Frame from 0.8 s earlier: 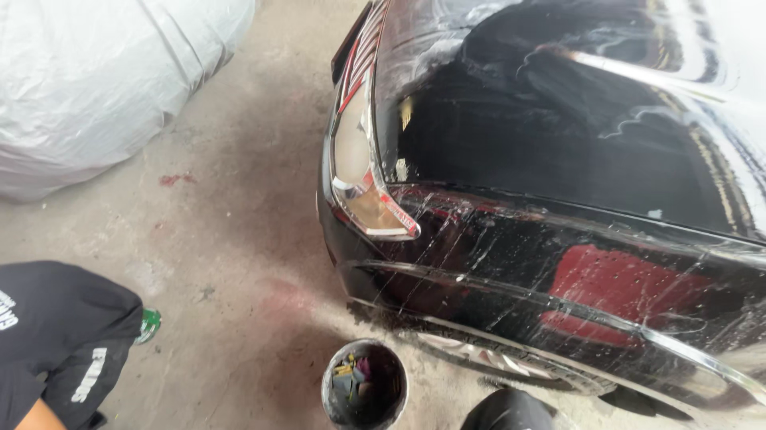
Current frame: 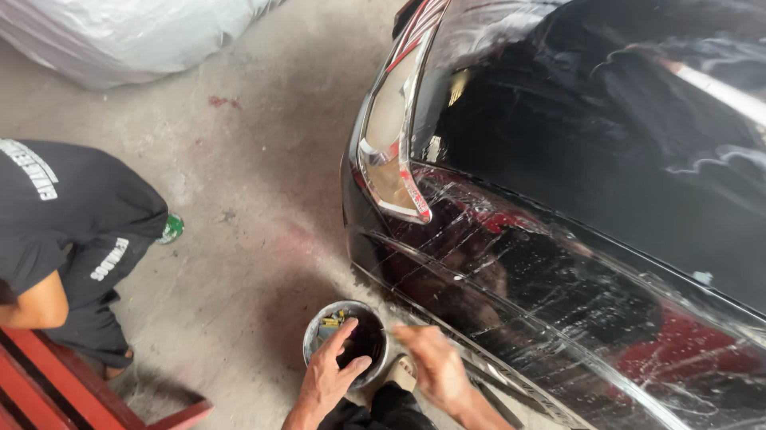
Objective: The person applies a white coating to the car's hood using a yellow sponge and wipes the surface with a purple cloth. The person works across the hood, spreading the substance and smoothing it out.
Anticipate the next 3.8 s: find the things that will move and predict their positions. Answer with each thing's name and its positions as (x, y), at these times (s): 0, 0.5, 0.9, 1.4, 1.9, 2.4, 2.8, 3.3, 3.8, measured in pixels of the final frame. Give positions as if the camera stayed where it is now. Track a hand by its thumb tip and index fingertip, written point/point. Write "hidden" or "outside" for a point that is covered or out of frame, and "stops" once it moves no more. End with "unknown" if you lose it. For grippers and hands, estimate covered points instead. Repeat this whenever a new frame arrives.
purple cloth: (350, 331) (350, 331) (350, 331) (352, 340) hidden hidden hidden (355, 352) (428, 345)
grey-blue sandpaper piece: hidden (361, 407) (335, 395) hidden hidden hidden hidden (321, 346) (272, 300)
left hand: (366, 357)/(355, 318) (346, 412)/(342, 405) (326, 390)/(328, 385) (337, 328)/(333, 320) unknown
right hand: (410, 350)/(397, 331) (369, 388)/(360, 381) (347, 381)/(345, 381) (342, 337)/(349, 330) (350, 350)/(356, 345) (360, 357)/(364, 352) (350, 347)/(353, 343) (363, 360)/(367, 354) (521, 383)/(522, 376)

